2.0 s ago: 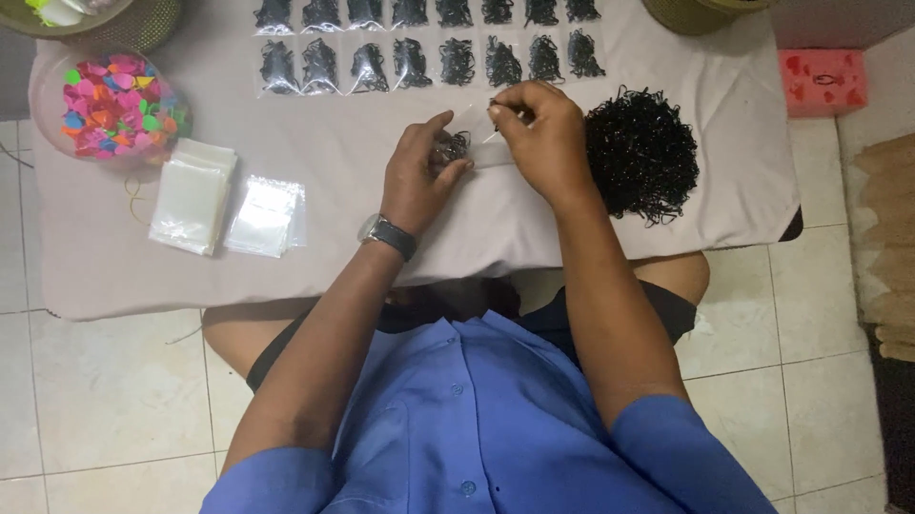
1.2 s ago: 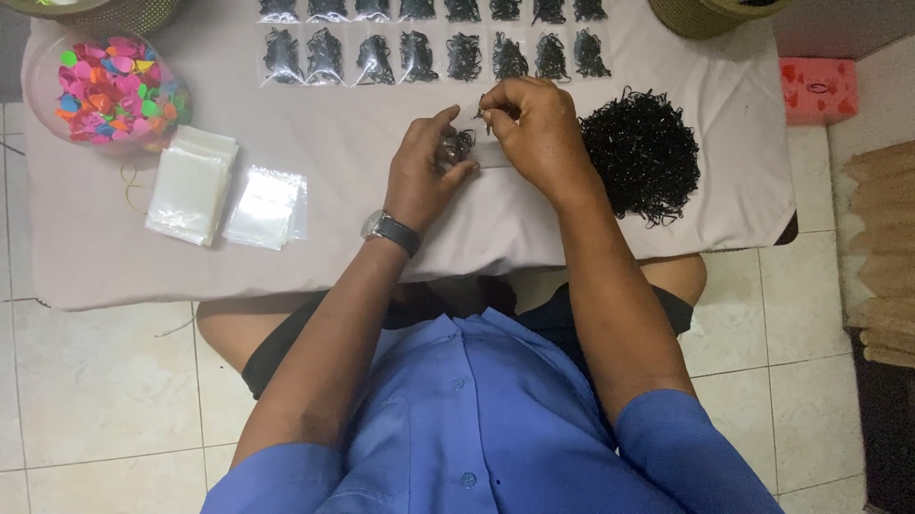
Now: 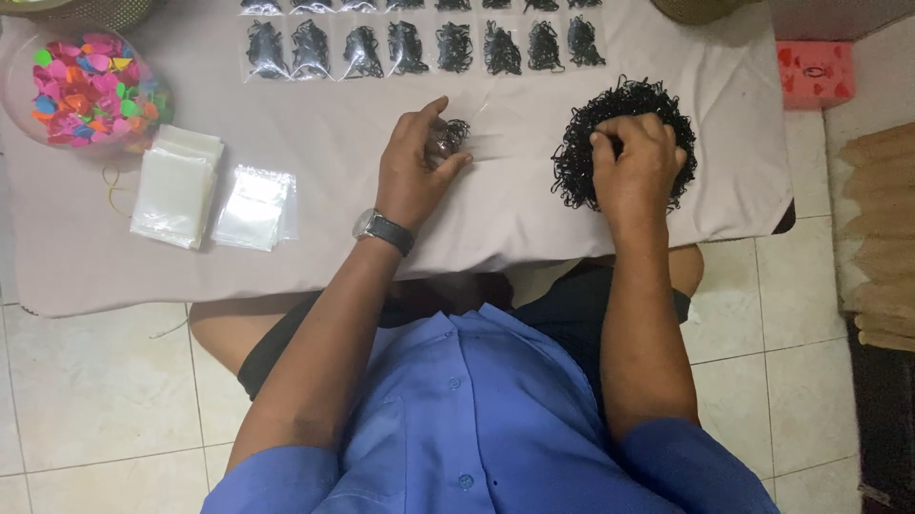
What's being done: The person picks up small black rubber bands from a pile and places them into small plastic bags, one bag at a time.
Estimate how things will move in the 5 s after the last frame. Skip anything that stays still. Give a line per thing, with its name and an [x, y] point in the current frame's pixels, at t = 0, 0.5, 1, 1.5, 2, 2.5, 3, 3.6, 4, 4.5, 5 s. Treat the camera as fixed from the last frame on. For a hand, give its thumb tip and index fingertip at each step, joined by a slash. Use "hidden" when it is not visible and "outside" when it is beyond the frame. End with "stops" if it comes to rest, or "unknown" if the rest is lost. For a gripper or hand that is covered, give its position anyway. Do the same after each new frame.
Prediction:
small black rubber band: hidden hidden hidden hidden [562, 114] [478, 115] [471, 99] hidden hidden hidden hidden
right hand: [597, 138]/[598, 134] [488, 101]/[484, 98] [477, 99]/[469, 90] [592, 145]/[596, 136] [565, 122]/[567, 121] [490, 112]/[484, 113] [481, 97]/[479, 93] [575, 131]/[586, 115] [601, 151]/[600, 140] [607, 149]/[603, 136] [610, 152]/[606, 137]

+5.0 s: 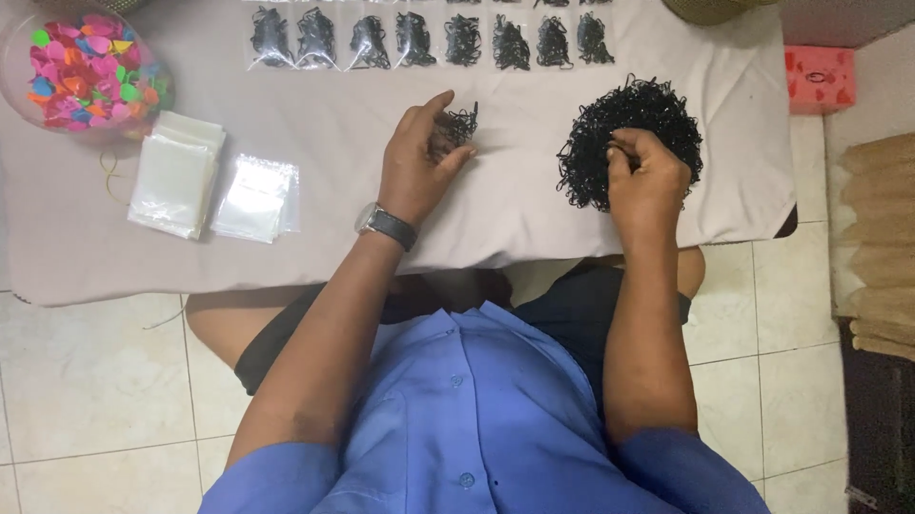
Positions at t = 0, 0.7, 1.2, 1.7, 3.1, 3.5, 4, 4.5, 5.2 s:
left hand: [469, 151]/[451, 95] [470, 152]/[453, 95] [468, 154]/[452, 95] [469, 151]/[448, 91] [449, 127]/[452, 117] [453, 130]/[454, 117] [461, 140]/[456, 121] [466, 156]/[469, 130] [466, 154]/[463, 121]
right hand: [618, 151]/[615, 136] [611, 129]/[623, 119] [488, 89]/[487, 74] [493, 86]/[483, 62] [475, 137]/[470, 122] [557, 153]/[561, 130] [572, 137]/[574, 116] [479, 105]/[477, 81] [487, 85]/[467, 67]

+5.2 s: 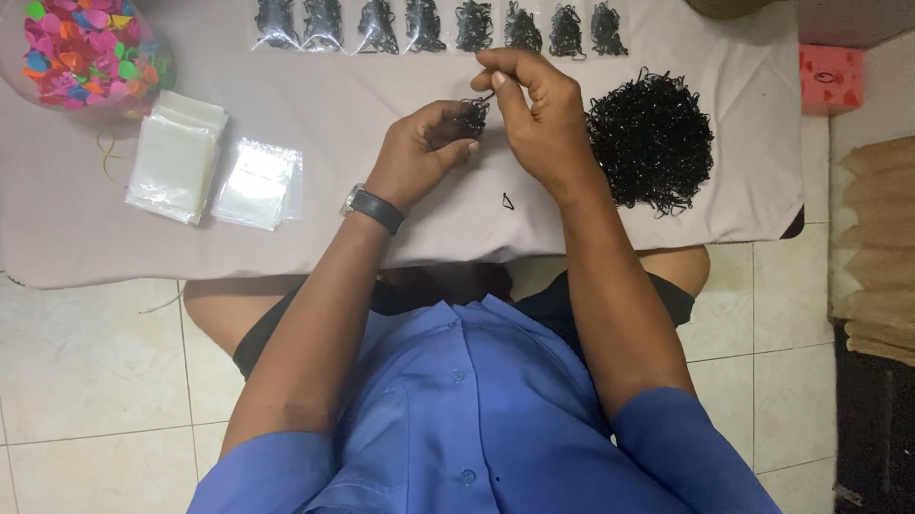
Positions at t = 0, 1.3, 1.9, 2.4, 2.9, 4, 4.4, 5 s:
small clear plastic bag of black rubber bands: [466, 121] [449, 110] [451, 115] [453, 115] [462, 120] [471, 128] [476, 131] [468, 129]
left hand: [475, 146]/[474, 112] [463, 121]/[457, 111] [466, 120]/[462, 109] [467, 128]/[462, 104] [469, 127]/[468, 118] [476, 149]/[477, 121] stops
right hand: [501, 76]/[482, 56] [535, 173]/[543, 159] [581, 161]/[580, 148] [580, 158]/[578, 143] [564, 155]/[554, 148] [571, 145]/[569, 128] [512, 110]/[510, 82] [494, 101]/[474, 66]

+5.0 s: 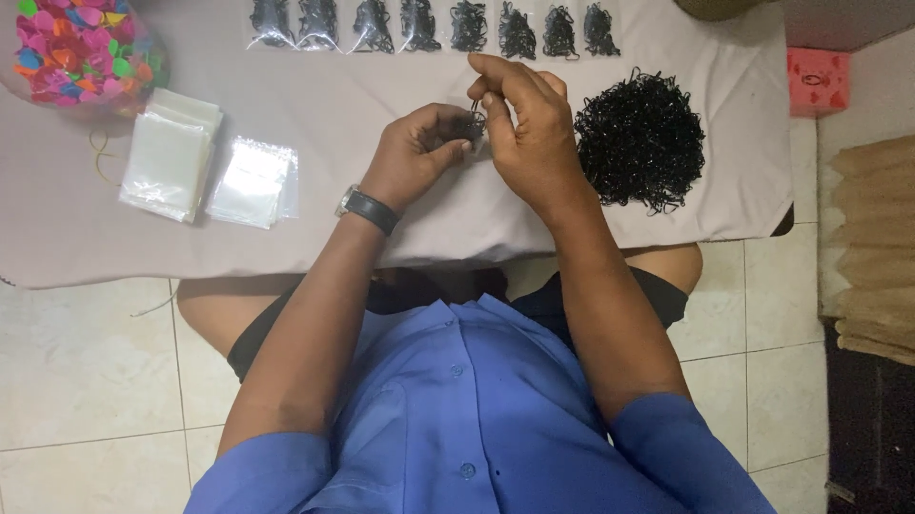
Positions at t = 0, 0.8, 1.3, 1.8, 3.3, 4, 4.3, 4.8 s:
small clear plastic bag of black rubber bands: [465, 127] [459, 121] [462, 126] [462, 124] [461, 131] [454, 108] [453, 108] [437, 96]
left hand: [467, 146]/[471, 119] [464, 138]/[461, 110] [467, 147]/[469, 111] [470, 148]/[472, 109] [467, 150]/[472, 111] [456, 127]/[452, 92] [458, 130]/[450, 92] [441, 107]/[434, 82]
right hand: [491, 97]/[472, 63] [550, 177]/[551, 142] [562, 152]/[562, 135] [584, 164]/[584, 146] [489, 128]/[473, 88] [564, 152]/[568, 122] [568, 153]/[574, 128] [583, 137]/[582, 120]

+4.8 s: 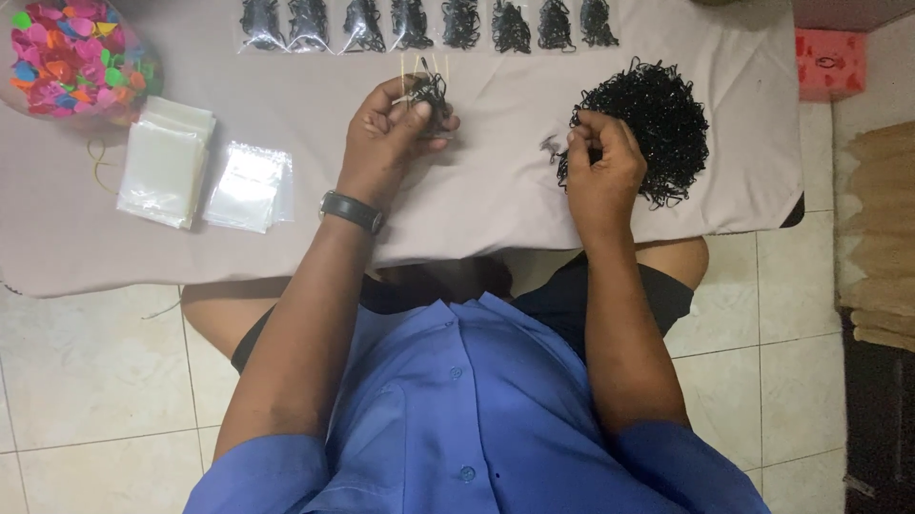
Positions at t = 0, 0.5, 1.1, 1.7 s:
small clear plastic bag of black rubber bands: [427, 97] [432, 107] [448, 118] [444, 119]
left hand: [431, 109]/[425, 83] [446, 127]/[436, 94] [450, 132]/[447, 107] [449, 132]/[443, 105]
right hand: [579, 134]/[578, 116] [555, 146]/[555, 127] [574, 131]/[575, 113] [500, 147]/[506, 118]

